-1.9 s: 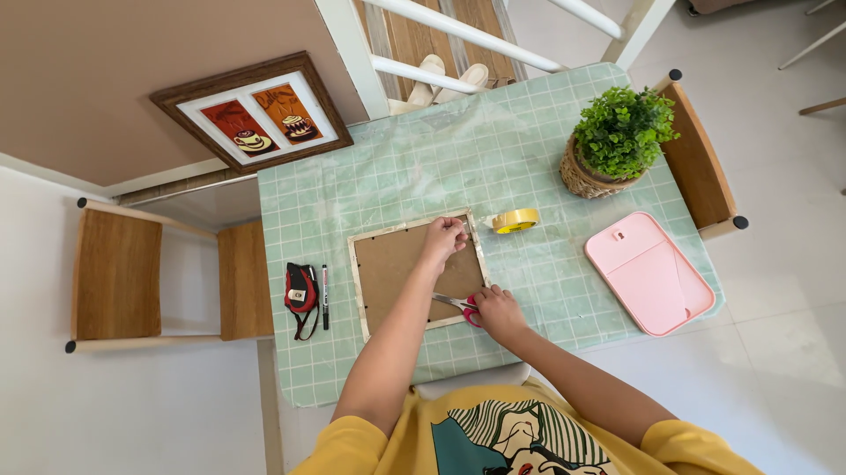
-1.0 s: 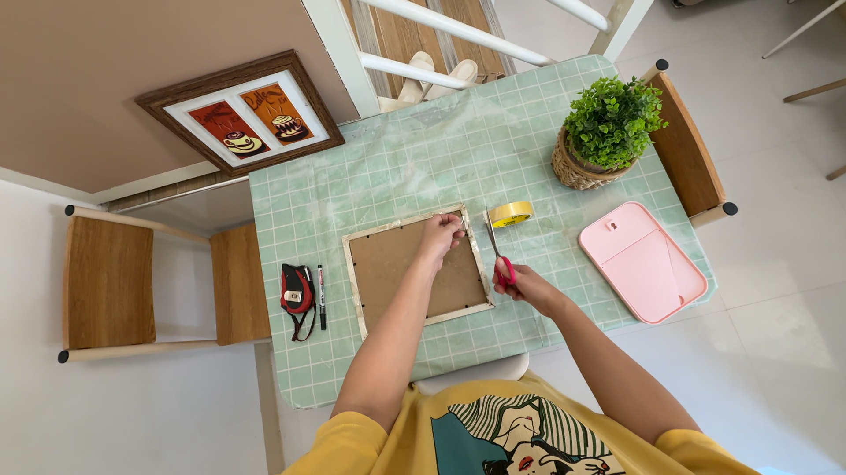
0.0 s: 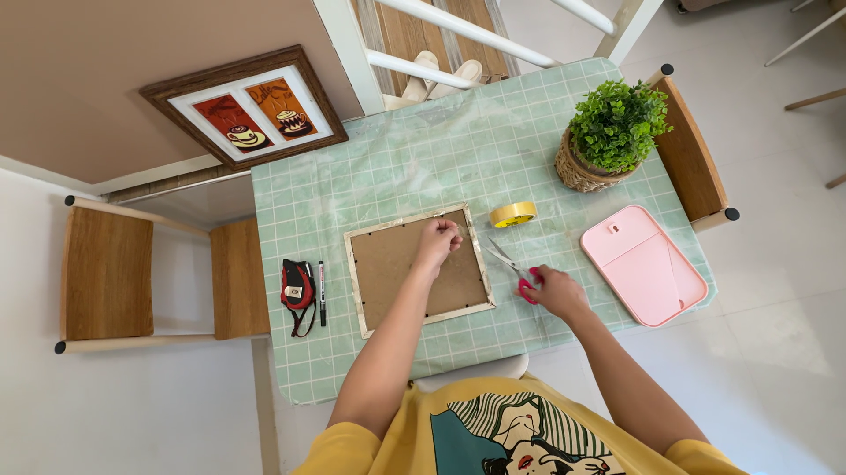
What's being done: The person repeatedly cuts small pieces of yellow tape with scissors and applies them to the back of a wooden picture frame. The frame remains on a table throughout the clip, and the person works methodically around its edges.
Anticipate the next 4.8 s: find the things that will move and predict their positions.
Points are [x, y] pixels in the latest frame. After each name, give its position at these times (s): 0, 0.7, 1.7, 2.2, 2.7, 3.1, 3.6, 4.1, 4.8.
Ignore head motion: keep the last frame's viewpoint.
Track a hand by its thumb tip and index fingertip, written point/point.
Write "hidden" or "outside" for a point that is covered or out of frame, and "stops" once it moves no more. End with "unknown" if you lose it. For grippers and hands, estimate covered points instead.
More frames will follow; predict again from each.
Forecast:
pink-handled scissors: [520, 272] [537, 272] stops
small piece of translucent tape: [459, 239] [458, 261] [419, 281] [401, 287] [390, 299] [396, 302] [391, 315] [379, 326] [402, 325]
left hand: [454, 228]/[453, 228] [452, 254]/[452, 256] [400, 280]/[406, 278] [393, 282]/[391, 282] [380, 294]/[377, 295] [389, 305]/[384, 304] [372, 320]/[368, 315] [378, 330]/[374, 326] [395, 325]/[394, 323]
right hand: [520, 292]/[538, 279] [489, 264]/[484, 262] [427, 279]/[427, 278] [413, 291]/[407, 288] [405, 297]/[397, 295] [404, 293]/[393, 295] [396, 313]/[393, 312] [386, 328]/[376, 327] [413, 328]/[408, 318]

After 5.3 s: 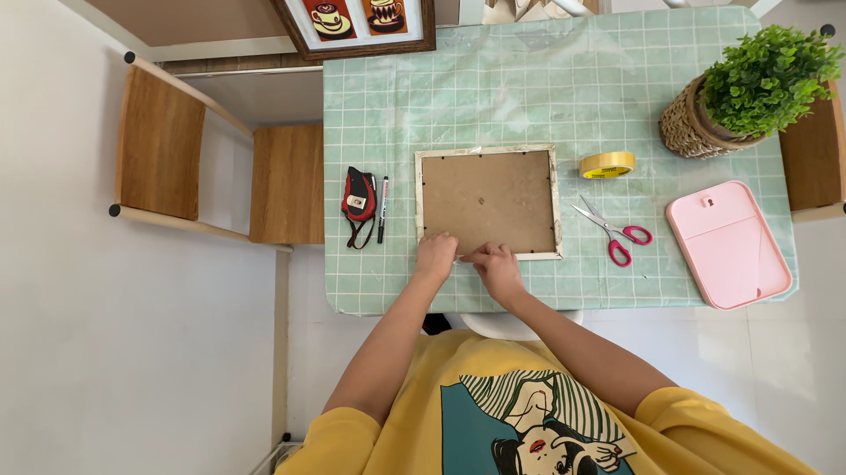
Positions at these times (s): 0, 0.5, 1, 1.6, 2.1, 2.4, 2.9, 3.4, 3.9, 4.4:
yellow tape roll: [607, 165] [607, 165] [607, 165] [606, 171] [593, 173] [592, 177] [589, 177] [610, 175] [607, 176] [594, 175]
left hand: [450, 254]/[451, 255] [452, 258]/[445, 250] [442, 248]/[440, 243] [533, 192]/[536, 181] [566, 185]/[567, 167] [564, 183]/[573, 175] [568, 173]/[566, 175] [567, 174]/[567, 176] [558, 170]/[558, 173] [559, 171]/[559, 174]
right hand: [479, 269]/[462, 261] [486, 270]/[462, 262] [484, 267]/[469, 261] [612, 186]/[616, 160] [613, 171]/[619, 149] [614, 171]/[618, 149] [603, 174]/[608, 150] [643, 175]/[636, 158] [640, 180]/[629, 160] [625, 235]/[641, 220]

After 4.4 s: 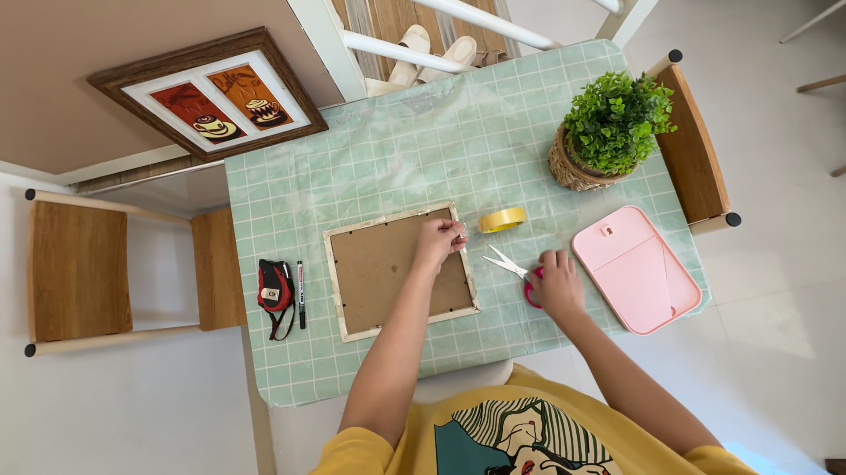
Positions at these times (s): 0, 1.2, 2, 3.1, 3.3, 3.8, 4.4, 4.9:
pink-handled scissors: [522, 274] [479, 272] [486, 273] [535, 281] stops
small piece of translucent tape: hidden hidden [452, 238] [453, 277] [440, 283] [420, 291] stops
left hand: [458, 225]/[460, 227] [448, 227]/[451, 229] [443, 231]/[445, 233] [439, 271]/[441, 272] [425, 277]/[428, 278] [405, 284]/[411, 286] [409, 286]/[412, 285] [413, 285]/[416, 285]
right hand: [530, 276]/[541, 260] [486, 272]/[482, 301] [480, 289]/[503, 296] [467, 277]/[471, 269] [448, 283]/[452, 282] [429, 291]/[435, 288] [432, 289]/[431, 285] [434, 286]/[433, 283]

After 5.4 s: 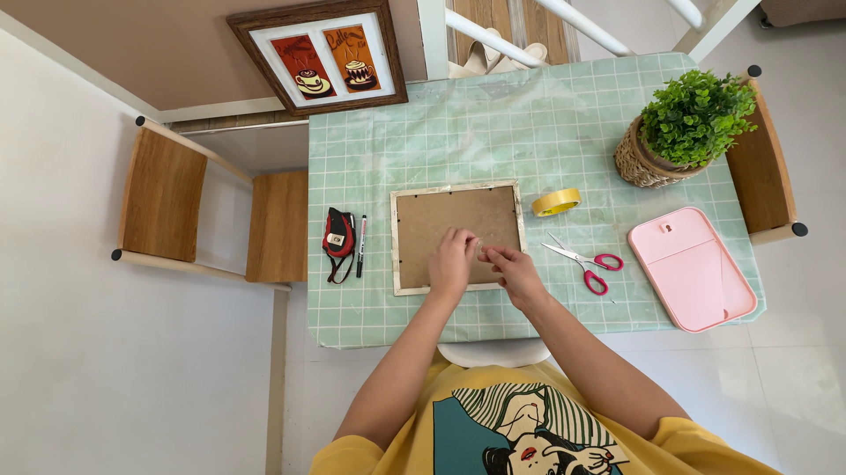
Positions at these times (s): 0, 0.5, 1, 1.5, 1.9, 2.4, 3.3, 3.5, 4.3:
small piece of translucent tape: [478, 248] [486, 259] [483, 278] [478, 289] [474, 288] [474, 290] [472, 290] [475, 289] hidden
left hand: [476, 240]/[470, 242] [484, 260]/[481, 257] [481, 277]/[475, 274] [474, 290]/[465, 275] [467, 284]/[461, 271] [466, 285]/[463, 273] [467, 288]/[460, 280] [465, 288]/[460, 281] [523, 214]/[519, 200]
right hand: [491, 253]/[484, 251] [493, 253]/[489, 256] [488, 277]/[488, 271] [488, 295]/[486, 285] [499, 303]/[484, 289] [505, 307]/[476, 292] [509, 307]/[479, 293] [510, 307]/[481, 295] [558, 212]/[553, 180]

